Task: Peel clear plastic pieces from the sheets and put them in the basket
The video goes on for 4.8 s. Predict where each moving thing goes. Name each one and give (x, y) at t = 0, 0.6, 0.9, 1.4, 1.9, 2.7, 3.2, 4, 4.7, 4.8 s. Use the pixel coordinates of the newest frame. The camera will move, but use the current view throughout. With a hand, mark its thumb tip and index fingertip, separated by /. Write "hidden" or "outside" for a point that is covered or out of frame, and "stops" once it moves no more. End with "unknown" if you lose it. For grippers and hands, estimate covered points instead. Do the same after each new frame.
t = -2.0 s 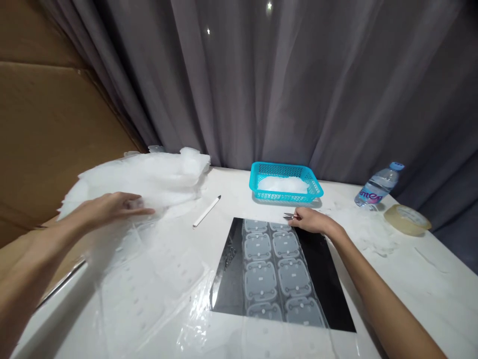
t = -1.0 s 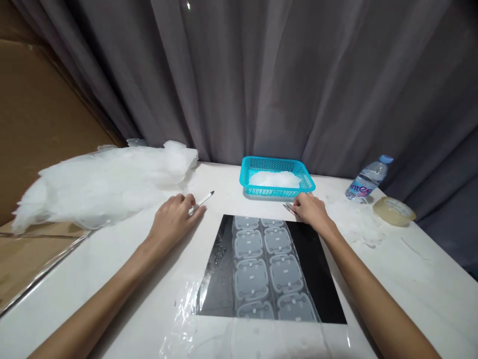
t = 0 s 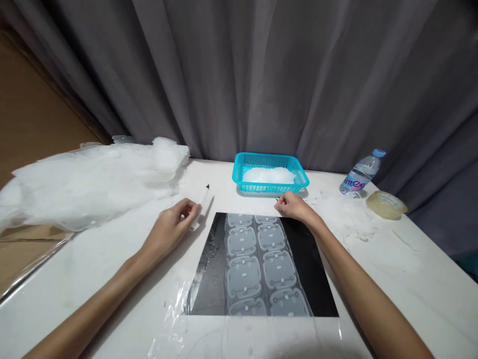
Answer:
white pen-style craft knife: (201, 204) (226, 225) (252, 249) (257, 264) (256, 263) (297, 207) (299, 217) (298, 227) (297, 237) (299, 235)
pink thread snips: (279, 201) (291, 208) (290, 208) (290, 207) (292, 205) stops
left hand: (201, 207)/(197, 216) (228, 226)/(224, 235) (245, 255)/(246, 260) (242, 272)/(256, 272) (232, 271)/(244, 272) (259, 252)/(259, 239) (271, 251)/(270, 237) (272, 254)/(273, 234) stops
right hand: (272, 208)/(275, 202) (302, 202)/(304, 206) (288, 203)/(290, 202) (301, 212)/(296, 205) (298, 206)/(296, 204) (276, 201)/(278, 212) (275, 225)/(278, 226) (276, 230)/(278, 232) (282, 232)/(283, 238) (280, 232)/(282, 237)

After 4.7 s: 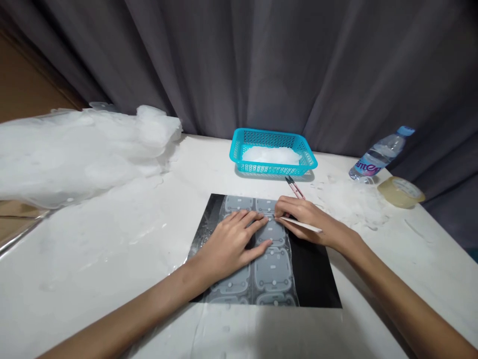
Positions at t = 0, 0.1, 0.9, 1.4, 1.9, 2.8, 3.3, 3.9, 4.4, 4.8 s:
white pen-style craft knife: (299, 223) (302, 222) (294, 228) (296, 222) (295, 218) (298, 224) (299, 219) (301, 213) stops
right hand: (282, 218)/(283, 224) (280, 218)/(282, 223) (274, 216)/(270, 215) (275, 211)/(269, 212) (275, 215)/(273, 216) (280, 216)/(278, 217) (280, 213)/(276, 215) (282, 212)/(278, 215) (282, 210)/(274, 211) (282, 210)/(273, 211)

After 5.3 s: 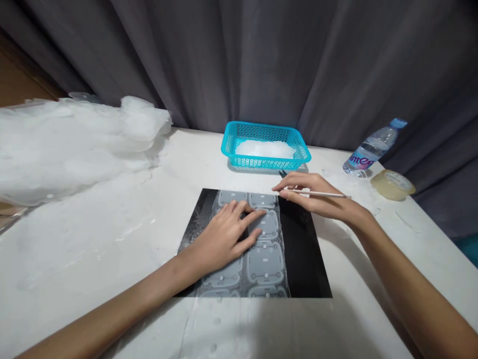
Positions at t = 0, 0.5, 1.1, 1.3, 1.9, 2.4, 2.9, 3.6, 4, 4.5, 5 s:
white pen-style craft knife: (315, 193) (288, 197) (265, 230) (264, 214) (279, 220) (276, 221) (245, 183) (224, 187) (253, 251) (253, 274) (275, 285)
clear sheet with rows of plastic pieces: (245, 247) (245, 246) (247, 248) (251, 251) (251, 255) (249, 257) (246, 239) (237, 248) (237, 245) (241, 246) (251, 241)
small translucent plastic piece: hidden hidden hidden hidden hidden hidden hidden (210, 267) (211, 264) (213, 266) (219, 271)
left hand: (260, 230)/(266, 213) (259, 229)/(264, 208) (252, 238)/(253, 215) (255, 250)/(248, 224) (233, 221)/(238, 214) (226, 238)/(232, 209) (232, 244)/(215, 235) (212, 270)/(222, 244) (216, 265)/(228, 240) (221, 271)/(240, 235) (216, 290)/(239, 241)
right hand: (282, 193)/(275, 195) (290, 199)/(287, 207) (274, 230)/(277, 232) (277, 212)/(268, 213) (287, 247)/(290, 237) (293, 233)/(287, 233) (262, 177)/(250, 183) (230, 184)/(227, 185) (249, 225)/(225, 255) (232, 258)/(223, 294) (231, 294)/(230, 289)

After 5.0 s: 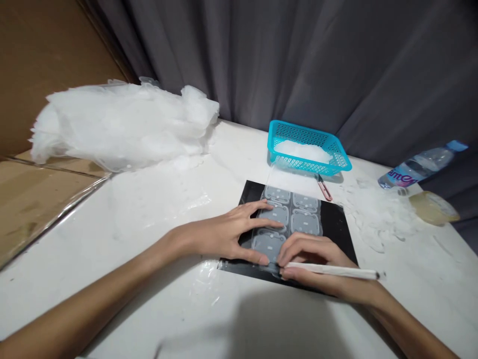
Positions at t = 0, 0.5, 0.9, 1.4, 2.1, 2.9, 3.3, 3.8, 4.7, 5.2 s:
white pen-style craft knife: (330, 270) (321, 289) (316, 306) (315, 309) (310, 317) (308, 305) (311, 315) (312, 313) (313, 315) (347, 210)
small translucent plastic piece: (267, 247) (267, 247) (267, 247) (267, 247) (267, 247) (267, 244) (268, 246) (269, 245) (269, 245) (292, 210)
left hand: (268, 265)/(284, 228) (263, 274)/(284, 248) (261, 272)/(283, 243) (263, 274)/(285, 242) (262, 273)/(285, 240) (269, 260)/(260, 274) (270, 264)/(266, 274) (269, 263)/(264, 275) (260, 271)/(260, 276) (254, 278)/(252, 283)
right hand: (287, 270)/(283, 267) (280, 282)/(277, 278) (277, 278)/(273, 282) (279, 275)/(278, 284) (277, 276)/(270, 278) (273, 270)/(267, 257) (274, 269)/(269, 263) (275, 270)/(270, 264) (275, 271)/(268, 263) (310, 196)/(306, 200)

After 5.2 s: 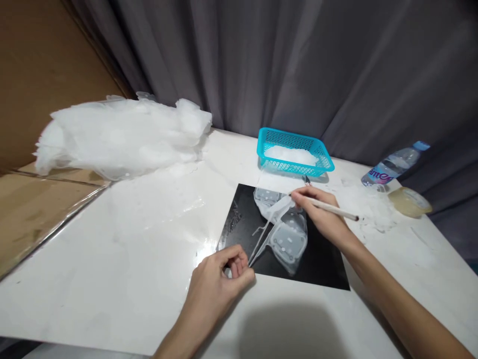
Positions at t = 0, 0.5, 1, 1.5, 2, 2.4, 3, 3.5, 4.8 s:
white pen-style craft knife: (326, 206) (312, 225) (295, 246) (283, 249) (277, 249) (278, 249) (285, 240) (269, 261) (264, 259)
clear sheet with rows of plastic pieces: (282, 227) (281, 238) (279, 232) (280, 230) (280, 227) (281, 227) (282, 227) (289, 213) (287, 214)
small translucent plastic piece: (279, 209) (260, 226) (258, 217) (257, 219) (255, 214) (256, 212) (261, 208) (269, 206) (266, 209)
left hand: (246, 273)/(243, 277) (267, 240)/(264, 213) (261, 223)/(266, 210) (271, 221)/(264, 230) (269, 211)/(256, 220) (270, 206)/(259, 214) (264, 215)/(257, 213) (270, 208)/(265, 209) (272, 211)/(264, 214)
right hand: (294, 196)/(291, 200) (273, 226)/(269, 228) (277, 219)/(274, 222) (272, 230)/(274, 230) (277, 224)/(275, 229) (279, 223)/(277, 231) (281, 218)/(280, 220) (264, 231)/(262, 227) (262, 228)/(262, 230)

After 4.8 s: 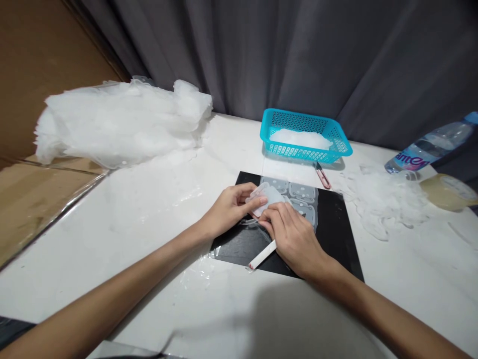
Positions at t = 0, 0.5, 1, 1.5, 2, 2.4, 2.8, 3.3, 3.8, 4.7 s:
white pen-style craft knife: (264, 254) (271, 267) (267, 260) (269, 252) (276, 254) (283, 222) stops
clear sheet with rows of plastic pieces: (291, 204) (290, 208) (291, 208) (291, 207) (283, 216) (283, 231) stops
left hand: (273, 201)/(265, 204) (271, 190)/(260, 197) (271, 201)/(267, 191) (272, 201)/(269, 192) (267, 198)/(267, 189) (270, 200)/(266, 196) (272, 215)/(266, 191) (271, 212)/(266, 196) stops
right hand: (262, 219)/(263, 221) (265, 232)/(264, 233) (269, 228)/(258, 219) (273, 219)/(266, 217) (280, 218)/(275, 211) (270, 213)/(274, 214) (273, 212)/(275, 217) (274, 213)/(280, 221) stops

